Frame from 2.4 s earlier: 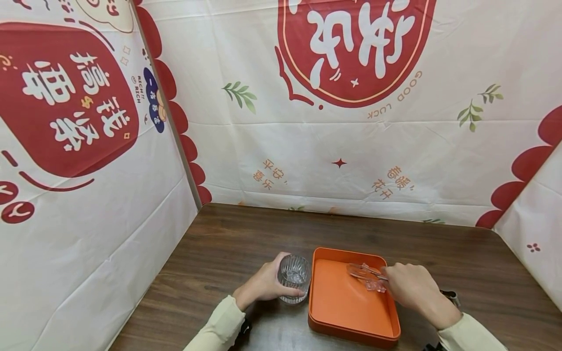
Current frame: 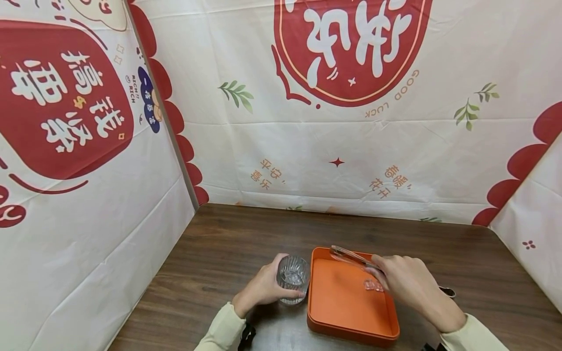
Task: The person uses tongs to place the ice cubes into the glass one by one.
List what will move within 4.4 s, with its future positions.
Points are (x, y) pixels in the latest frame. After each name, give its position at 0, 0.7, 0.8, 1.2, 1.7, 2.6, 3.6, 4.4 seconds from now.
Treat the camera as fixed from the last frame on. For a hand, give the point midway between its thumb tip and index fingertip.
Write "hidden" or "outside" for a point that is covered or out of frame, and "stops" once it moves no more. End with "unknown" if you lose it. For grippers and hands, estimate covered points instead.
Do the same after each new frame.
metal tongs: (367, 263) (360, 259) (356, 258) (345, 259) (333, 261) (331, 264) (335, 268) (370, 268)
clear ice cube: (335, 251) (325, 246) (322, 245) (309, 247) (299, 251) (297, 254) (295, 279) hidden
right hand: (382, 273) (374, 268) (371, 268) (358, 269) (346, 271) (344, 274) (346, 278) (383, 279)

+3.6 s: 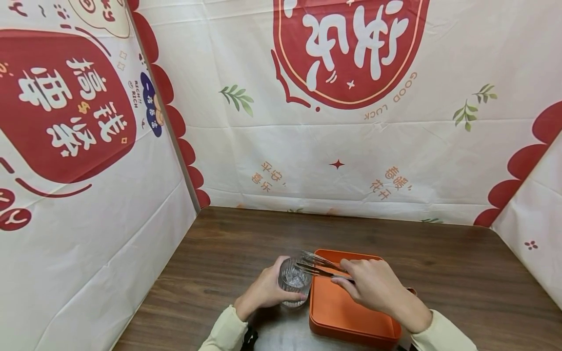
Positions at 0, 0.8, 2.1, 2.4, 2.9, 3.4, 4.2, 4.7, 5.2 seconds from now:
metal tongs: (336, 269) (371, 269) (390, 277) (389, 279) (384, 281) (379, 279) (376, 276) stops
clear ice cube: hidden (365, 268) (365, 268) (365, 268) (365, 268) (360, 266) (356, 267) (353, 268) (350, 268)
right hand: (347, 279) (384, 280) (406, 286) (404, 287) (399, 288) (395, 287) (390, 284) stops

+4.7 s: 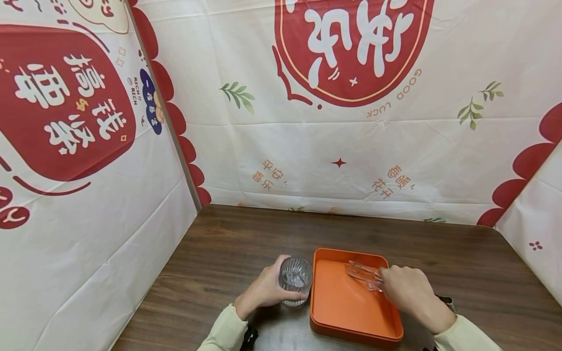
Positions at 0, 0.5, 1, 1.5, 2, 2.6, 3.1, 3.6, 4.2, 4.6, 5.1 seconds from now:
metal tongs: (376, 276) (374, 276) (374, 276) (373, 276) (373, 272) (375, 268) (372, 262) (362, 260) (344, 263) (336, 264) (334, 266)
clear ice cube: (354, 268) (352, 268) (351, 268) (351, 267) (349, 264) (346, 256) (341, 247) (328, 245) (308, 250) (301, 252) (300, 254)
right hand: (391, 284) (390, 285) (390, 285) (388, 284) (387, 281) (389, 276) (390, 272) (376, 271) (356, 273) (350, 275) (348, 276)

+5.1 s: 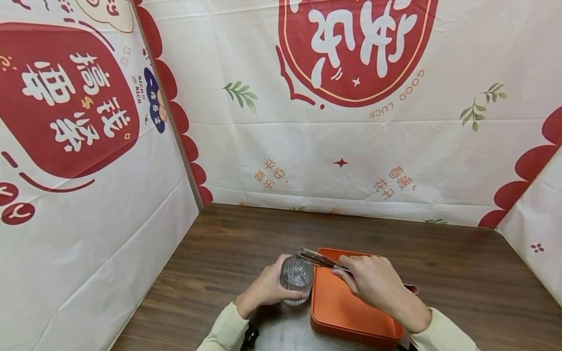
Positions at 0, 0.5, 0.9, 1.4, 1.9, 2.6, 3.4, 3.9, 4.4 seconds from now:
metal tongs: (335, 265) (337, 267) (341, 268) (363, 268) (394, 268) (401, 276) (395, 281) (392, 283) (390, 283)
clear ice cube: (301, 253) (298, 279) hidden hidden hidden hidden hidden hidden hidden
right hand: (349, 275) (348, 276) (350, 276) (373, 274) (403, 274) (413, 283) (407, 289) (406, 287) (404, 285)

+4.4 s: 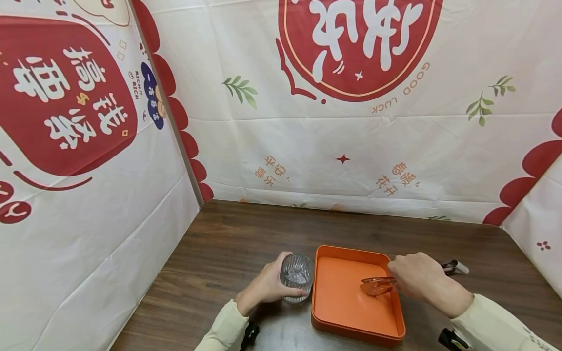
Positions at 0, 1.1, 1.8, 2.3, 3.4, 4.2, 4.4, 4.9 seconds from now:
metal tongs: (393, 282) (393, 281) (392, 274) (400, 283) (393, 288) (390, 276) (388, 274) (383, 269)
clear ice cube: (372, 286) (372, 285) (378, 304) (378, 304) (368, 295) (358, 277) (355, 273) (348, 265)
right hand: (407, 284) (408, 287) (405, 280) (413, 290) (411, 290) (401, 284) (398, 283) (393, 276)

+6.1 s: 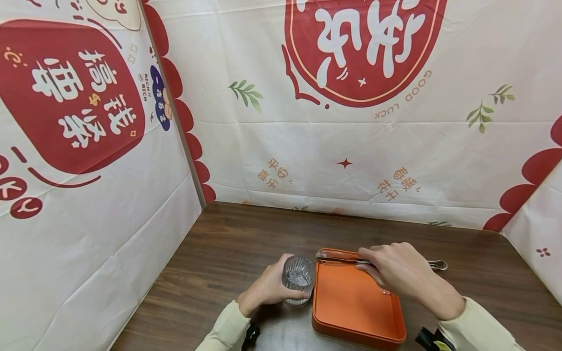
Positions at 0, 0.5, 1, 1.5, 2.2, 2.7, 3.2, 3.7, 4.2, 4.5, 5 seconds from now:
metal tongs: (360, 259) (347, 258) (339, 259) (336, 261) (340, 264) (361, 264) (390, 263) (399, 266) (401, 275) (398, 279) (391, 281)
clear ice cube: (321, 255) (310, 257) (304, 259) (300, 276) hidden hidden hidden hidden hidden hidden hidden
right hand: (373, 267) (359, 267) (351, 268) (348, 269) (345, 266) (365, 266) (399, 268) (408, 271) (414, 281) (413, 283) (403, 273)

